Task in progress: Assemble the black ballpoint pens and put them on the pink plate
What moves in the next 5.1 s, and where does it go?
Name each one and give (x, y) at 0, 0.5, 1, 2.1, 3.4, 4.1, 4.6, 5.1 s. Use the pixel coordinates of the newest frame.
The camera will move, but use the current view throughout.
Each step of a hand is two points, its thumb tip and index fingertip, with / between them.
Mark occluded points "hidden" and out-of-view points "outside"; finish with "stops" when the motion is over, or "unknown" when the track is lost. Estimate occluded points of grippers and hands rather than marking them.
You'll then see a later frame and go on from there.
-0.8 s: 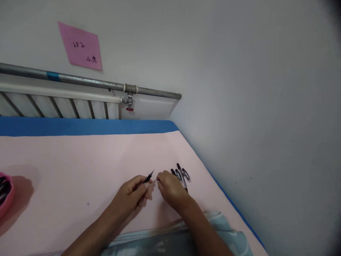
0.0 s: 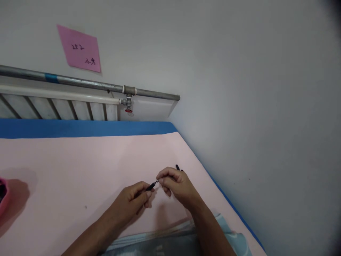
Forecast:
black ballpoint pen barrel: (149, 189) (147, 187) (146, 189) (145, 186) (147, 185) (143, 185) (147, 186) (140, 182)
small silver pen tip: (159, 181) (153, 180) (153, 181) (151, 176) hidden hidden hidden (149, 173)
left hand: (154, 191)/(154, 197) (150, 185)/(152, 192) (150, 186)/(150, 195) (150, 181)/(149, 191) (150, 182)/(153, 191) (147, 188)/(148, 189) (151, 184)/(150, 194) (146, 182)/(142, 194)
right hand: (161, 180)/(158, 179) (155, 179)/(153, 177) (154, 182)/(151, 181) (152, 175)/(149, 174) (153, 175)/(148, 176) (151, 174)/(151, 179) (154, 175)/(150, 176) (176, 167)/(175, 171)

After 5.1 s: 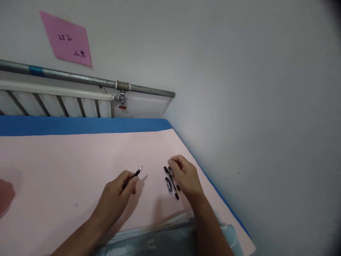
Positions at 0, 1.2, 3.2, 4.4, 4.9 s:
black ballpoint pen barrel: (133, 178) (144, 182) hidden hidden hidden
small silver pen tip: (141, 169) (150, 176) hidden hidden hidden
black ballpoint pen barrel: (171, 183) (171, 183) (171, 183) (133, 193) (128, 197)
left hand: (138, 178)/(134, 190) (145, 183)/(146, 193) outside (145, 178)/(144, 186) (141, 178)/(141, 185)
right hand: (168, 162)/(167, 167) (163, 162)/(163, 158) (167, 154)/(165, 153) (161, 181)/(158, 183) (178, 181)/(172, 181)

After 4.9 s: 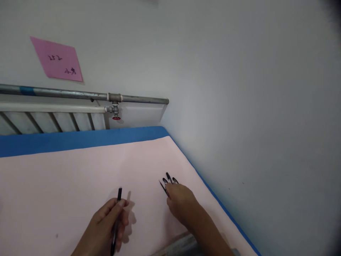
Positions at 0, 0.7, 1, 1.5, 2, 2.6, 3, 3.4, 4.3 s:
black ballpoint pen barrel: (116, 220) (136, 216) (136, 216) (136, 215) (133, 212) (133, 212) stops
black ink refill: (164, 188) (162, 181) (161, 182) (155, 187) (142, 196) (142, 196) (142, 195) (144, 198) hidden
small silver pen tip: hidden hidden hidden hidden hidden (160, 182) (155, 186) (148, 194) (144, 199)
left hand: (128, 198)/(130, 205) (140, 214)/(146, 212) (139, 214)/(145, 211) (138, 215)/(145, 215) (137, 211)/(141, 212) (138, 208)/(142, 210) (137, 208)/(142, 210) (139, 210)/(144, 213) (138, 212)/(144, 216)
right hand: (174, 196)/(168, 196) (160, 183)/(160, 183) (157, 186)/(157, 187) (150, 195)/(149, 195) (161, 180)/(160, 178) (162, 182)/(160, 184) (161, 183)/(160, 187) (151, 195)/(146, 193) (144, 201)/(144, 199)

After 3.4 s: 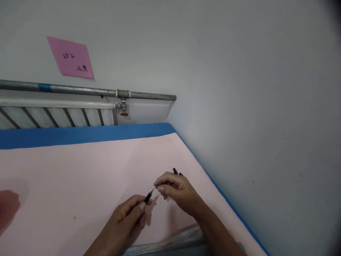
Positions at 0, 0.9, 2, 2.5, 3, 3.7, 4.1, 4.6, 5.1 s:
black ballpoint pen barrel: (144, 203) (145, 204) (142, 202) (145, 205) (143, 200) (143, 204) (143, 202) (140, 199) (134, 195)
small silver pen tip: (157, 186) (153, 191) (150, 188) (150, 188) (150, 187) (152, 188) (150, 187) (146, 185) (143, 184)
left hand: (148, 200)/(152, 204) (147, 203)/(152, 207) (145, 198)/(149, 206) (147, 201)/(150, 207) (146, 198)/(148, 206) (145, 198)/(144, 211) (145, 197)/(148, 207) (142, 210)/(143, 196) (140, 200)/(139, 198)
right hand: (160, 187)/(155, 185) (153, 192)/(153, 191) (148, 192)/(144, 188) (147, 191)/(146, 192) (148, 189)/(143, 189) (147, 189)/(143, 191) (148, 189)/(145, 192) (147, 188)/(148, 194) (175, 180)/(174, 180)

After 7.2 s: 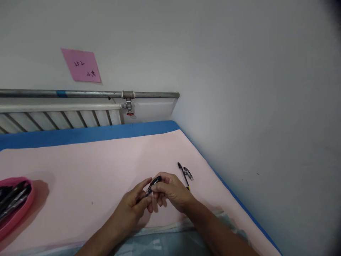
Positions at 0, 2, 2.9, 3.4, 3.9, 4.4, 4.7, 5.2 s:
black ballpoint pen barrel: (184, 176) (184, 176) (183, 174) (146, 188) (148, 199) (155, 195) stops
black ink refill: hidden hidden hidden (185, 179) (180, 175) (176, 168) (179, 170) (177, 172)
left hand: (152, 194)/(152, 179) (69, 188)/(69, 183) (149, 192)/(152, 188) (149, 181)/(152, 184) (152, 182)/(156, 190) (159, 197)/(164, 194) (160, 200)/(165, 194) (159, 201)/(166, 196)
right hand: (153, 187)/(153, 188) (199, 160)/(195, 160) (187, 184)/(183, 182) (160, 200)/(156, 197) (188, 183)/(181, 180) (175, 172)/(175, 172) (177, 173)/(177, 171) (175, 174)/(174, 174)

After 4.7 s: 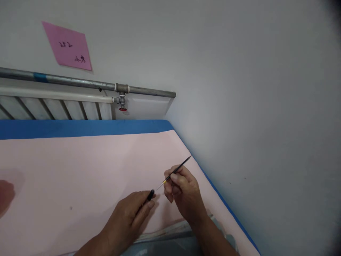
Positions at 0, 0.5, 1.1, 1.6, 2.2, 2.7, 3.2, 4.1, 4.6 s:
black ballpoint pen barrel: (148, 200) (148, 200) (146, 196) (142, 187) (141, 186) (145, 190) (151, 195) (148, 197) (148, 197)
black ink refill: (174, 173) (171, 175) (163, 180) (150, 176) (149, 175) (154, 179) (160, 185) hidden hidden
small silver pen tip: hidden hidden (177, 175) (177, 175) (174, 175) (168, 172) (164, 181) (158, 185) (156, 187)
left hand: (150, 204)/(157, 197) (149, 205)/(157, 199) (147, 201)/(154, 192) (143, 190)/(149, 184) (143, 188)/(148, 184) (148, 191)/(153, 190) (153, 196)/(157, 198) (150, 196)/(157, 198) (151, 195)/(157, 203)
right hand: (171, 175)/(171, 174) (169, 177)/(168, 177) (159, 188)/(156, 185) (182, 167)/(179, 169) (177, 174)/(177, 180) (169, 171)/(165, 171) (161, 181)/(160, 180) (157, 186)/(156, 186) (155, 183)/(155, 185)

